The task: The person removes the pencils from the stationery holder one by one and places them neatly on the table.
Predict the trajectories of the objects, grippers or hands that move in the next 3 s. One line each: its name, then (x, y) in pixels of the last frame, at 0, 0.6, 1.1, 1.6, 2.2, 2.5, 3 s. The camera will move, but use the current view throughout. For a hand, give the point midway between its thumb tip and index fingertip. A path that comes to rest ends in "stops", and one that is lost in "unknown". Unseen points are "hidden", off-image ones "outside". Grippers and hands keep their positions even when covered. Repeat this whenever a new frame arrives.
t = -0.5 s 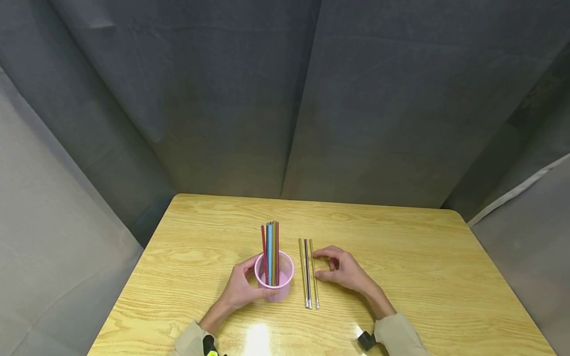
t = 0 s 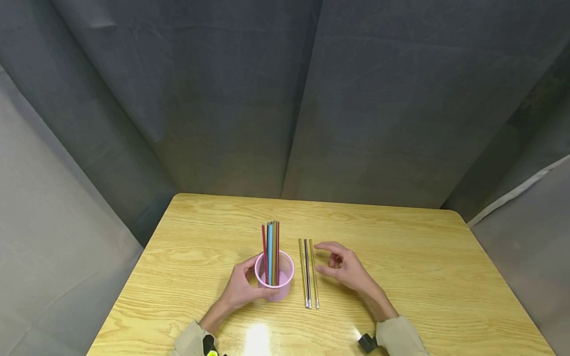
right hand: (327, 256) (321, 254) (307, 256) (296, 255) stops

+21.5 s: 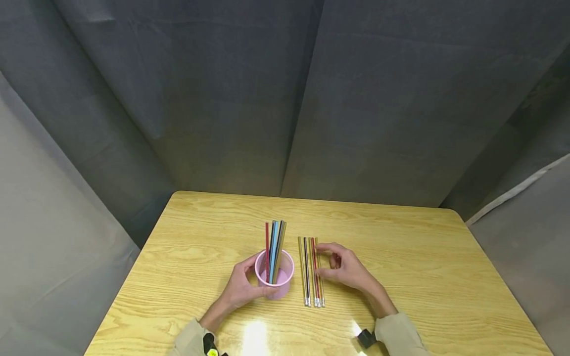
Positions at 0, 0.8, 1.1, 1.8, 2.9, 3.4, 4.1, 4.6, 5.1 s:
yellow pencil: (280, 253) (280, 253) (280, 253) (280, 253) (283, 251) (286, 248) (289, 244) (295, 239) hidden
right hand: (326, 258) (311, 258) (304, 256) (297, 254) (296, 251) (297, 248) (302, 240) (306, 233) unknown

